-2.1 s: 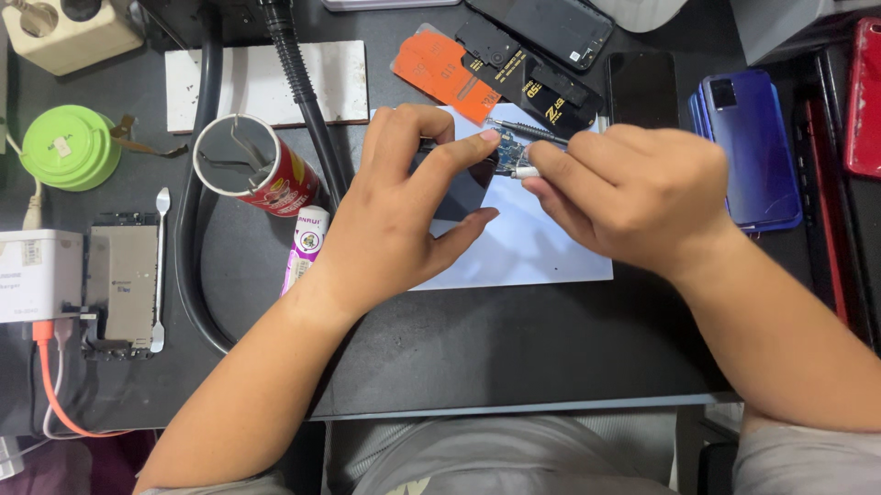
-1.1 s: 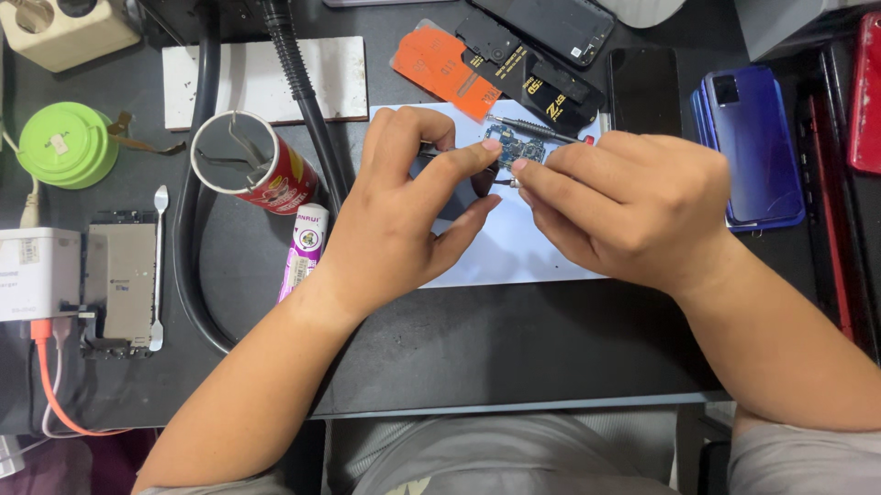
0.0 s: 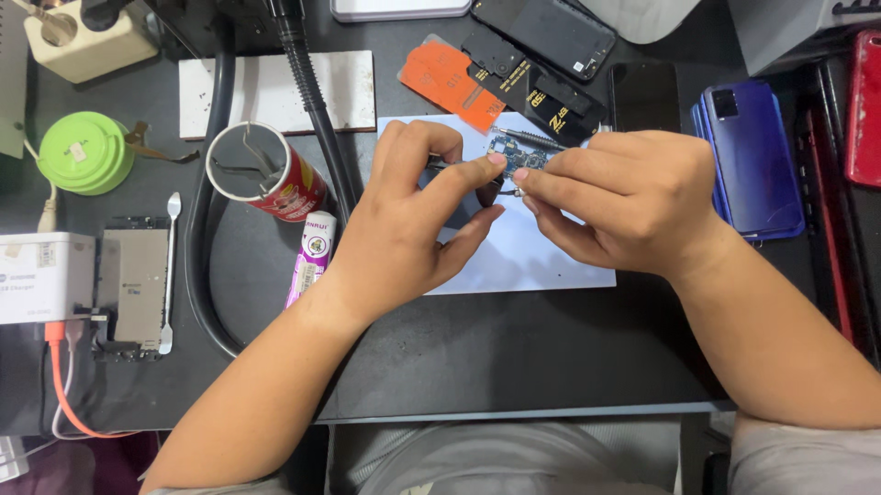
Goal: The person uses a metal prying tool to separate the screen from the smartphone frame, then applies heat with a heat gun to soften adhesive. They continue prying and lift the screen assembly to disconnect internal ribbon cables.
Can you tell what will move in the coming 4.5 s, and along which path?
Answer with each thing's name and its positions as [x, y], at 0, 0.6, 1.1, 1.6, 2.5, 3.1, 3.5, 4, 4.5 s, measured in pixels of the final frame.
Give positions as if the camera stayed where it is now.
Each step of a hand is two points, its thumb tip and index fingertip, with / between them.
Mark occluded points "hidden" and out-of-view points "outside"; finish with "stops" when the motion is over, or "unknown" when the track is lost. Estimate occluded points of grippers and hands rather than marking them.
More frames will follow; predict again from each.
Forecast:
left hand: [491, 212]/[499, 161] [491, 208]/[495, 155] [491, 209]/[494, 156] [481, 215]/[493, 155] [481, 216]/[493, 156] [473, 226]/[495, 158] [459, 226]/[494, 157] [455, 223]/[496, 157] [457, 232]/[495, 162]
right hand: [531, 186]/[526, 178] [529, 186]/[524, 171] [529, 187]/[527, 169] [526, 190]/[527, 169] [520, 195]/[522, 178] stops

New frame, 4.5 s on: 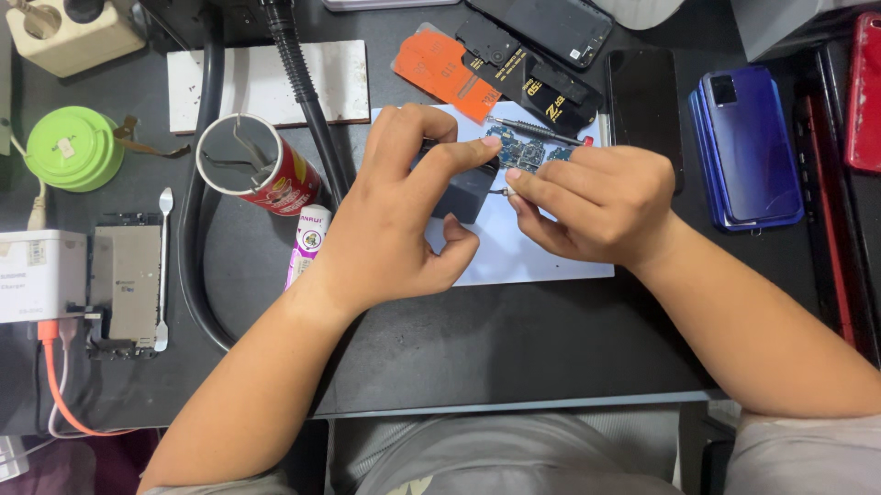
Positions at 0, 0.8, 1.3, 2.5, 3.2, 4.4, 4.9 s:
black smartphone: [458, 188] [459, 186] [456, 185] [457, 186] [455, 185] [419, 168] [417, 163]
thin metal prying tool: [511, 193] [510, 195] [504, 202] [493, 221] hidden [483, 221] [484, 222]
left hand: [451, 222]/[488, 148] [451, 215]/[486, 144] [448, 213]/[482, 144] [456, 212]/[482, 146] [495, 186]/[483, 147] [435, 152]/[412, 115] [412, 130]/[383, 101]
right hand: [514, 187]/[515, 176] [516, 194]/[514, 175] [512, 203]/[508, 184] [497, 231]/[498, 214] [494, 231]/[508, 224] [494, 229]/[489, 210] [493, 230]/[491, 212]

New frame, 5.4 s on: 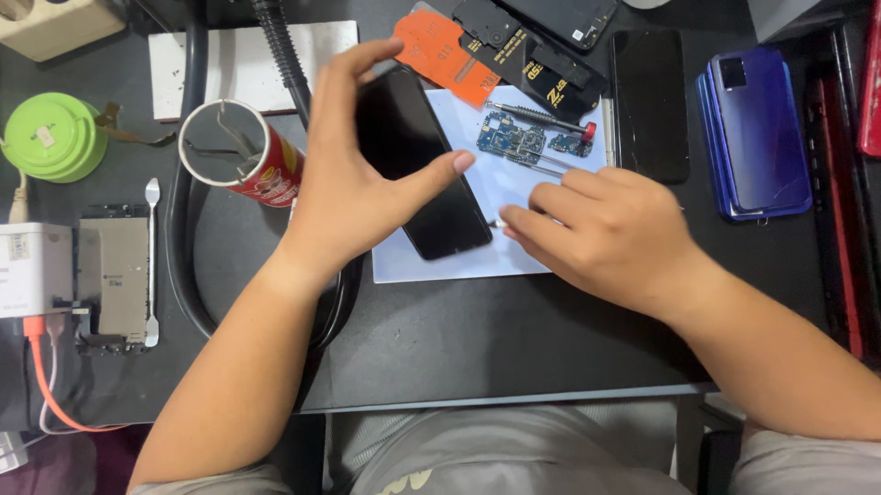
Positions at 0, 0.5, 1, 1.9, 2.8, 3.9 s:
black smartphone: [423, 165] [457, 203] [454, 210] [436, 183] stops
thin metal prying tool: [501, 223] [519, 252] [517, 248] [511, 221] [510, 228] [502, 237]
left hand: [465, 162]/[394, 55] [486, 257]/[464, 110] [475, 314]/[500, 180] [483, 260]/[493, 199] [481, 261]/[489, 204] [462, 271]/[475, 222]
right hand: [514, 229]/[517, 214] [537, 264]/[530, 250] [526, 256]/[521, 244] [518, 233]/[519, 220] [518, 238]/[521, 229] [509, 247]/[510, 238]

